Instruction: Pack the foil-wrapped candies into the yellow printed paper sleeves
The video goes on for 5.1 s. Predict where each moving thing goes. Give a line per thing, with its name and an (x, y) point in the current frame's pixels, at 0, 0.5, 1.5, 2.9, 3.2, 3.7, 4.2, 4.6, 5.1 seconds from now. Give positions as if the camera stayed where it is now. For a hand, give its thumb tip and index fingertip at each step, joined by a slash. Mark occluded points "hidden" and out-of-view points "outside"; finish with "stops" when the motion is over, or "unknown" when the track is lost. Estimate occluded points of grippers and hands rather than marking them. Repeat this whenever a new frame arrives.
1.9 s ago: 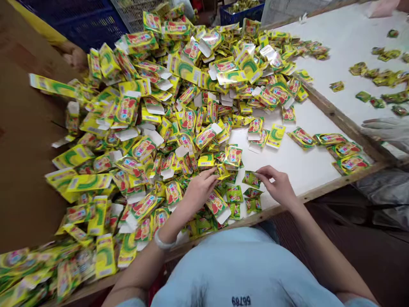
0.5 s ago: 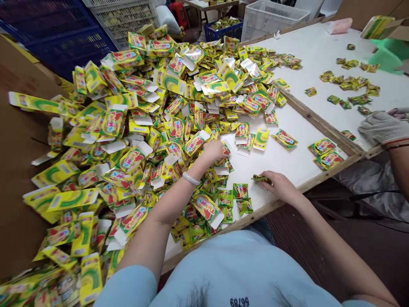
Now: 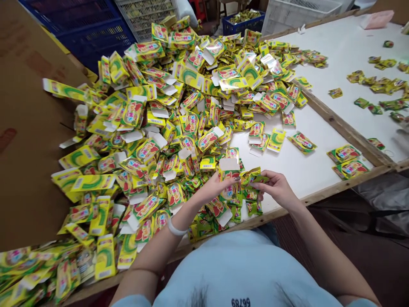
yellow printed paper sleeve: (229, 173) (229, 181) (238, 210) (315, 165) stops
yellow printed paper sleeve: (219, 210) (219, 210) (219, 210) (219, 210) (219, 210) (219, 210) (217, 215) (221, 192) (227, 205)
small stack of foil-wrapped candies: (252, 177) (249, 187) (246, 206) hidden hidden hidden hidden hidden hidden
small stack of foil-wrapped candies: hidden hidden hidden hidden (225, 168) (224, 175) (252, 170) (250, 177) (234, 195)
left hand: (240, 180)/(242, 173) (240, 193)/(241, 182) (247, 228)/(246, 222) (224, 190)/(219, 180) (210, 181)/(214, 176) (222, 177)/(224, 171) (210, 216)/(219, 204) (229, 204)/(228, 193) (238, 220)/(237, 190)
right hand: (252, 186)/(254, 183) (249, 194)/(249, 191) (243, 207)/(242, 211) (255, 183)/(246, 169) (235, 171)/(230, 172) (227, 181)/(228, 169) (252, 170)/(251, 167) (253, 180)/(253, 173) (240, 203)/(233, 206)

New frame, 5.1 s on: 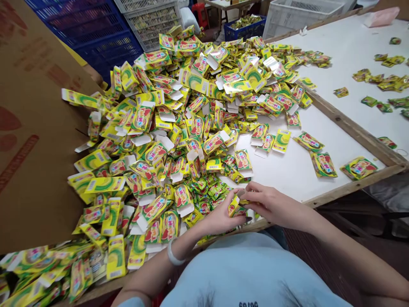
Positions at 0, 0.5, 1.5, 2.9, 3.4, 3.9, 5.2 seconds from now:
yellow printed paper sleeve: (235, 205) (253, 205) (360, 151) stops
yellow printed paper sleeve: (243, 162) (243, 162) (243, 162) (243, 162) (243, 158) (250, 182) hidden
small stack of green foil-wrapped candies: hidden hidden (258, 193) (263, 189) (282, 190) (265, 173) hidden
left hand: (246, 220)/(244, 190) (258, 228)/(259, 193) (233, 178)/(237, 173) (260, 195)/(261, 178) (242, 159)/(247, 158) (266, 199)/(258, 194) (226, 166)/(231, 165)
right hand: (249, 203)/(241, 206) (268, 214)/(258, 221) unknown

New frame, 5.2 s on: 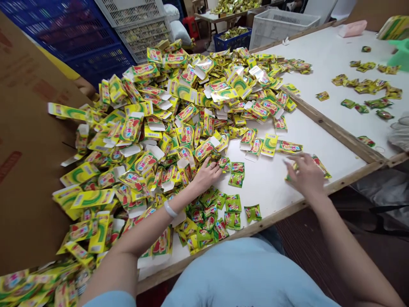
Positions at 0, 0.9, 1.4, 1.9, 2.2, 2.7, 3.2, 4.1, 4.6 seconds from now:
yellow printed paper sleeve: (269, 146) (269, 146) (269, 146) (275, 131) (272, 140) (266, 225) (254, 220) (251, 220) (246, 220)
small stack of green foil-wrapped candies: (236, 179) (234, 178) (267, 170) (296, 169) (286, 175) (286, 188) (261, 196) (268, 201) (254, 215)
left hand: (218, 173)/(222, 172) (221, 180)/(220, 177) (258, 160)/(260, 160) (266, 132)/(269, 132) (268, 131)/(268, 131) (272, 207)/(278, 212) (269, 224)/(262, 218) (268, 237)/(261, 218) (268, 241)/(260, 224)

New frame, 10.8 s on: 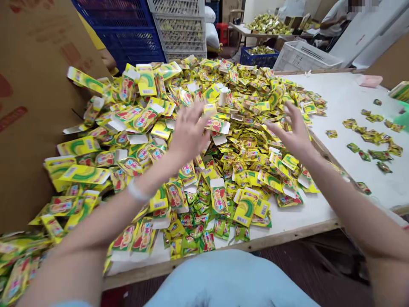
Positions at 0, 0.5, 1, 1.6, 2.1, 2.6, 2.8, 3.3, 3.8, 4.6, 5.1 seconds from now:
yellow printed paper sleeve: hidden hidden hidden hidden hidden hidden hidden (296, 185) (240, 229) (234, 272) (245, 279)
small stack of yellow foil-wrapped candies: hidden hidden hidden hidden (252, 237) (230, 227) (242, 223) (315, 243) (251, 259) (246, 273) hidden
bunch of yellow paper sleeves: (235, 203) (230, 177) (232, 130) (234, 141) stops
right hand: (263, 136)/(275, 112) (237, 183)/(243, 164) (244, 132)/(244, 138) (238, 186)/(246, 185) (259, 226)/(264, 226) (236, 226)/(236, 223) (239, 230)/(237, 221) (311, 247)/(305, 233) (251, 267)/(246, 251) (248, 280)/(240, 274) (253, 301)/(246, 299)

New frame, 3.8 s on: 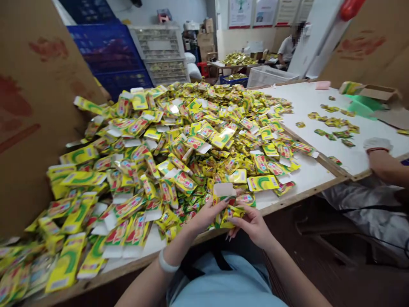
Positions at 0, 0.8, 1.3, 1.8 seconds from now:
yellow printed paper sleeve: (223, 196) (223, 236) (233, 242) hidden
small stack of yellow foil-wrapped candies: (233, 216) (231, 230) hidden hidden
left hand: (229, 199)/(232, 190) (235, 260)/(236, 234) (242, 266)/(244, 227) (223, 202)/(217, 194)
right hand: (232, 218)/(230, 213) (233, 235)/(226, 232) (239, 252)/(235, 257) (246, 187)/(240, 178)

